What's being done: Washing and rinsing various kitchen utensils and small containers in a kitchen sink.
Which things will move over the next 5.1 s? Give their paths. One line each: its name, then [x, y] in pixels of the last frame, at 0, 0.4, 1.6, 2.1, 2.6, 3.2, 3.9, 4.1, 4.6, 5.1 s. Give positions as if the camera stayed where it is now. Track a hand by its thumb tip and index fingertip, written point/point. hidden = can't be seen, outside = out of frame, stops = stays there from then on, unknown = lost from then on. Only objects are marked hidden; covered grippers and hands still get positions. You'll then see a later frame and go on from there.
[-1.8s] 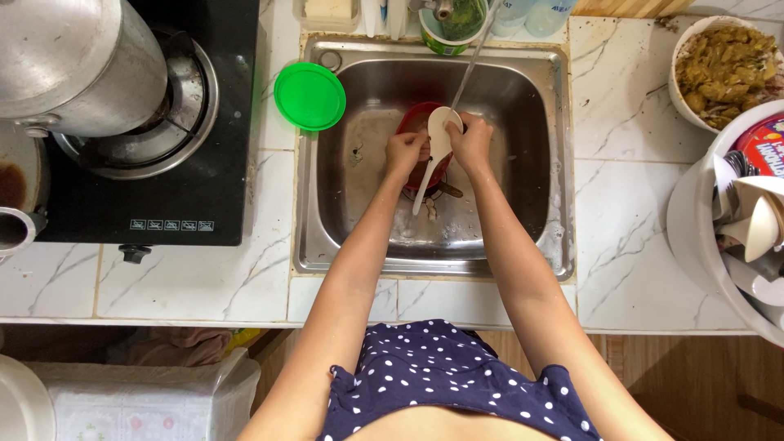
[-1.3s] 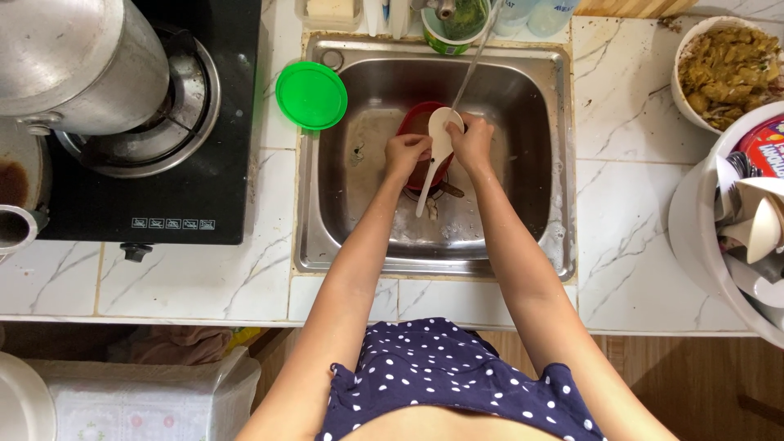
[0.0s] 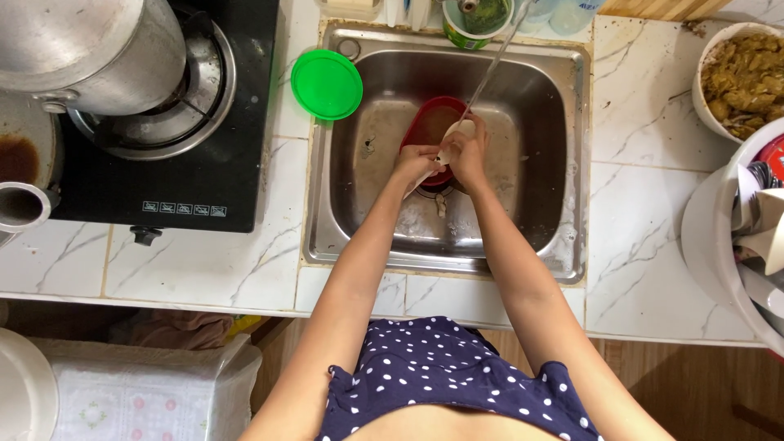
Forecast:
white plastic ladle: [450, 147] [449, 146] [448, 149] [444, 156] [444, 154] [445, 149] [449, 138] [448, 144] [438, 157] [426, 153]
left hand: [439, 165]/[442, 150] [439, 162]/[440, 146] [443, 153]/[441, 146] [435, 159]/[436, 152] [436, 158]/[436, 150] [443, 166]/[434, 137] [448, 150]/[455, 150] [446, 160]/[453, 159] [435, 173]/[440, 170] [427, 162]/[430, 163]
right hand: [450, 149]/[444, 144] [457, 145]/[445, 139] [454, 144]/[456, 127] [450, 141]/[458, 136] [449, 139]/[456, 132] [458, 121]/[451, 113] [478, 115]/[468, 107] [454, 125]/[467, 101] [457, 122]/[458, 125] [455, 128]/[452, 130]

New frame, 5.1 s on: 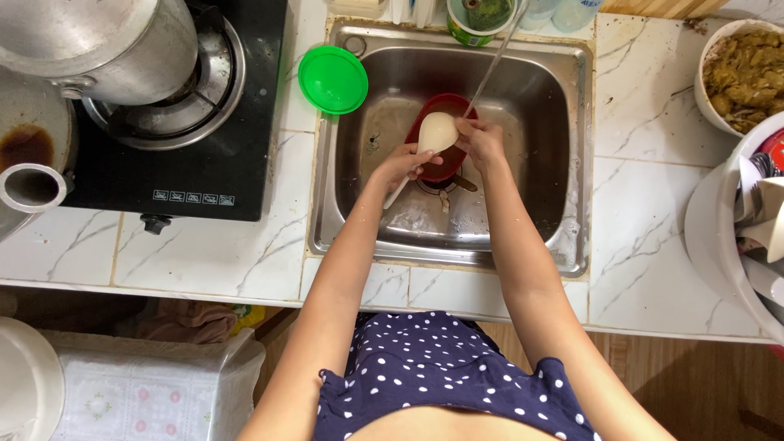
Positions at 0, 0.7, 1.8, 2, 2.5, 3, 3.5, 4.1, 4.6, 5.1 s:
white plastic ladle: [431, 143] [429, 138] [388, 137] [391, 137] [400, 135] [407, 137] [415, 131] [396, 127] [426, 132] [451, 120]
red oval container: [441, 137] [441, 137] [438, 129] [475, 136] [492, 123] [444, 122] [446, 131] stops
left hand: [432, 152]/[435, 154] [435, 149]/[436, 143] [395, 140]/[396, 137] [399, 137]/[400, 135] [406, 139]/[408, 137] [398, 120]/[412, 135] [415, 124]/[418, 131] [398, 138]/[397, 130] [425, 145]/[422, 110] [449, 98]/[454, 123]
right hand: [460, 118]/[457, 121] [464, 113]/[455, 108] [458, 137]/[466, 108] [472, 124]/[473, 116] [489, 106]/[485, 105] [465, 127]/[467, 115] [456, 82]/[447, 72] [443, 89]/[436, 87] [460, 102]/[456, 97] [478, 74]/[465, 68]

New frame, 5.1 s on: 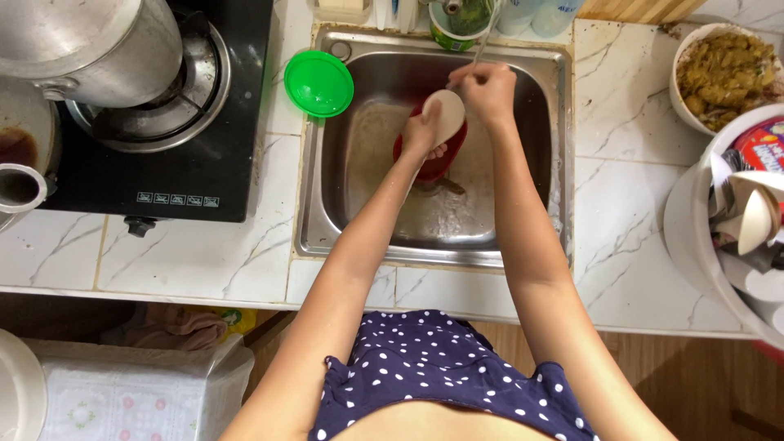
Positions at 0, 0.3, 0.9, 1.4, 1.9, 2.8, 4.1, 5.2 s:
white plastic ladle: [441, 125] [445, 108] [450, 88] [426, 104] [425, 101] [404, 98] [456, 89] hidden
green sponge: [469, 17] [469, 17] [469, 17] outside [483, 9] [440, 99] [495, 45] [448, 154]
left hand: [438, 103]/[444, 128] [443, 111]/[443, 89] [456, 93]/[442, 68] [433, 107]/[419, 88] [432, 104]/[418, 85] [432, 95]/[399, 79] [467, 78]/[472, 73] [431, 136]/[433, 127]
right hand: [466, 79]/[453, 73] [459, 22]/outside outside [458, 30]/[457, 11] [466, 2]/[472, 6] [457, 70]/[460, 70] [471, 13]/[470, 12] [450, 141]/[445, 125]

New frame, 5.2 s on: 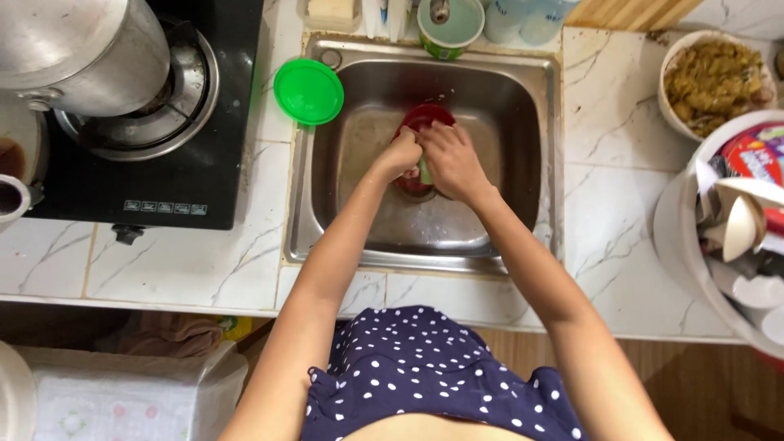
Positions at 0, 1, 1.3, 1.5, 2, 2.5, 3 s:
white plastic ladle: hidden [448, 190] [452, 181] [436, 184] [420, 166] [443, 189] [450, 162]
green sponge: [425, 169] [474, 146] [475, 148] [475, 150] [461, 154] [444, 160] [426, 166]
left hand: [414, 148]/[417, 139] [414, 196]/[413, 201] [426, 194]/[423, 199] [416, 194]/[414, 203] [407, 182]/[414, 197] [413, 197]/[415, 199] [430, 184]/[433, 205]
right hand: [428, 156]/[423, 140] [486, 130]/[473, 141] [480, 143]/[462, 153] [468, 139]/[463, 140] [431, 166]/[434, 136] [454, 129]/[458, 158] [443, 156]/[439, 144]

